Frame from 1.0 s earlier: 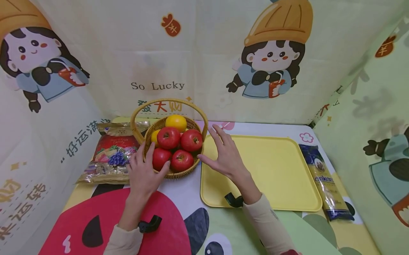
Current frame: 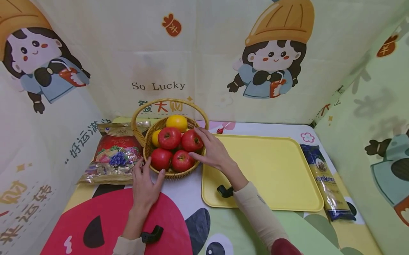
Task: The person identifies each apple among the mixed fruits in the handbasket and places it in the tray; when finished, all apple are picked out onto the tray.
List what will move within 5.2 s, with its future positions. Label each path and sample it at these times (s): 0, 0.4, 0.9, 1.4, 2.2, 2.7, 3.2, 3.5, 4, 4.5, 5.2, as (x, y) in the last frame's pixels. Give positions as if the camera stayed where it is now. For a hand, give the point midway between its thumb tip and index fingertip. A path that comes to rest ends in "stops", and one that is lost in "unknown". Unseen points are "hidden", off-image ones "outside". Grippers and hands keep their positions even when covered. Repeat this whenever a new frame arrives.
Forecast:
red apple: (192, 141) (192, 141) (191, 141) (190, 143) (200, 146) (210, 142) (223, 138) (224, 138) (220, 141) stops
right hand: (191, 142) (188, 141) (187, 140) (186, 143) (195, 146) (205, 141) (218, 134) (221, 136) (218, 140) (219, 140) (222, 135)

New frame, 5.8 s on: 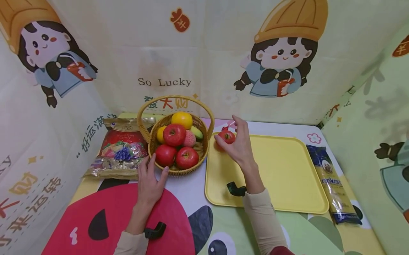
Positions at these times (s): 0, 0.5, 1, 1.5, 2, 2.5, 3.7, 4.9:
red apple: (174, 135) (174, 135) (174, 135) (174, 135) (174, 135) (174, 135) (183, 138) (228, 135)
right hand: (224, 127) (200, 130) (182, 133) (174, 132) (170, 135) (171, 135) (180, 138) (226, 134)

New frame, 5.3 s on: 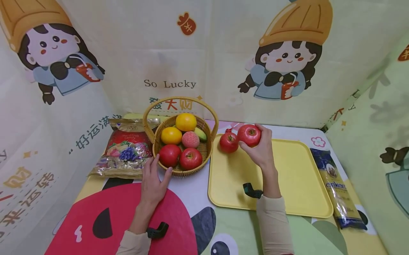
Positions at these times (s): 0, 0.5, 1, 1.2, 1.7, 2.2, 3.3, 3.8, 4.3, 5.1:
red apple: (249, 135) (255, 139) (254, 143) stops
right hand: (249, 134) (257, 137) (255, 142) (255, 142) (255, 141) (259, 136) (223, 134) (201, 143) (191, 150) (184, 159)

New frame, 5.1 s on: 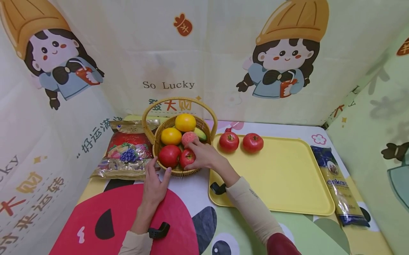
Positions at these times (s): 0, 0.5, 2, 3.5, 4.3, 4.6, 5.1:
red apple: (189, 159) (188, 156) (218, 150) (275, 138) (278, 144) stops
right hand: (184, 159) (183, 156) (216, 151) (276, 135) (280, 141) stops

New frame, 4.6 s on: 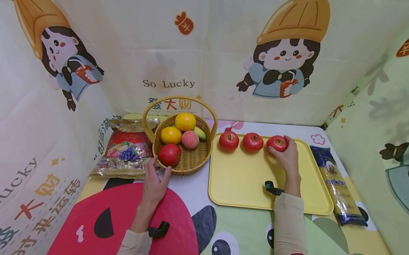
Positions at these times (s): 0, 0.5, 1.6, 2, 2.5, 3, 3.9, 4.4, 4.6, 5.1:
right hand: (280, 142) (281, 141) (276, 129) (261, 125) (229, 126) (194, 138) (168, 151) stops

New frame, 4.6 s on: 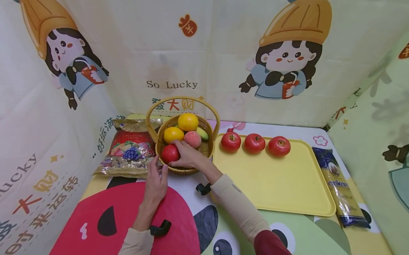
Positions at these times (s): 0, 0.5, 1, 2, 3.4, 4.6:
red apple: (171, 154) (174, 151) (182, 148) (224, 146) (294, 139) (305, 151)
right hand: (168, 155) (170, 153) (179, 148) (221, 145) (299, 136) (311, 149)

